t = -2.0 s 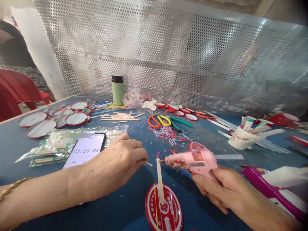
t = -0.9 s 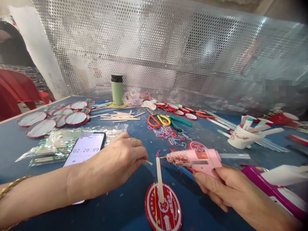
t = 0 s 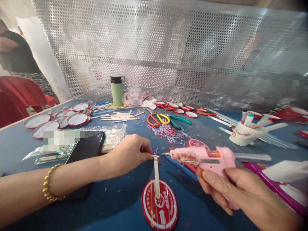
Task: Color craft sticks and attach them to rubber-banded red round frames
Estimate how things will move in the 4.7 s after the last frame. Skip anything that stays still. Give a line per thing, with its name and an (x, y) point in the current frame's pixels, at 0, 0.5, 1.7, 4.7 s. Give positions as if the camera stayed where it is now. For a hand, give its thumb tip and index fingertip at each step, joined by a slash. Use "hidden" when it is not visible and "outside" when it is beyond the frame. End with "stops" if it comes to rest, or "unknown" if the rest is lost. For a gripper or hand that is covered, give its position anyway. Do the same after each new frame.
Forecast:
left hand: (153, 156)/(151, 159) (155, 157)/(152, 160) (154, 157)/(152, 161) (55, 186)/(60, 159)

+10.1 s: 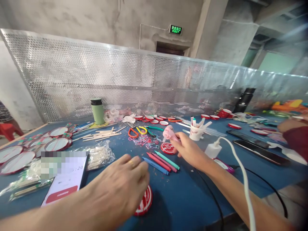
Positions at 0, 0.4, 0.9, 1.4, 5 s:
pink hot glue gun: (170, 135) (158, 137) (174, 129) (189, 142) (181, 156)
blue marker: (155, 166) (158, 163) (161, 161) (163, 160) (154, 151)
red marker: (159, 162) (162, 161) (165, 159) (168, 158) (157, 149)
pink-red marker: (165, 162) (169, 162) (174, 162) (172, 158) (159, 148)
mint green marker: (167, 160) (175, 164) hidden hidden (162, 146)
right hand: (171, 139)/(171, 140) (160, 139)/(161, 141) (175, 133)/(174, 134) (192, 147)/(190, 146) unknown

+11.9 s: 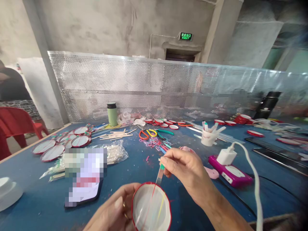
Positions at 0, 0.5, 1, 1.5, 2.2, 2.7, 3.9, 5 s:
red round frame with craft stick: (151, 209) (140, 194) (138, 203) (134, 203) (133, 203) (131, 205) (134, 175) (137, 206)
short wooden stick: (160, 160) hidden hidden hidden (140, 161) (140, 163) (129, 145) hidden
right hand: (160, 157)/(165, 172) (145, 151)/(149, 161) (141, 158)/(146, 166) (141, 153)/(142, 167) (141, 163)/(141, 169) (141, 162)/(144, 175) (143, 155)/(146, 173) (137, 160)/(144, 169)

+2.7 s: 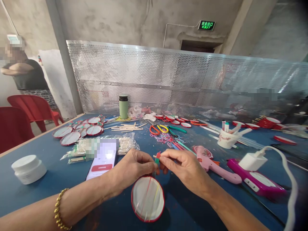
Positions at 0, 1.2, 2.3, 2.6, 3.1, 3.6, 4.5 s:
red round frame with craft stick: (148, 199) (150, 169) (154, 200) (155, 202) (156, 186) (147, 170) (157, 157)
short wooden stick: (156, 157) (144, 138) hidden hidden (156, 149) (148, 137) (162, 131)
left hand: (161, 167)/(156, 178) (153, 143)/(151, 151) (163, 167)/(156, 177) (164, 169)/(158, 179) (163, 159)/(155, 169) (154, 144)/(151, 152) (152, 147)/(152, 152)
right hand: (158, 157)/(160, 170) (160, 150)/(161, 169) (155, 154)/(160, 165) (154, 155)/(160, 164) (162, 146)/(160, 163) (156, 164)/(158, 178) (162, 153)/(167, 165)

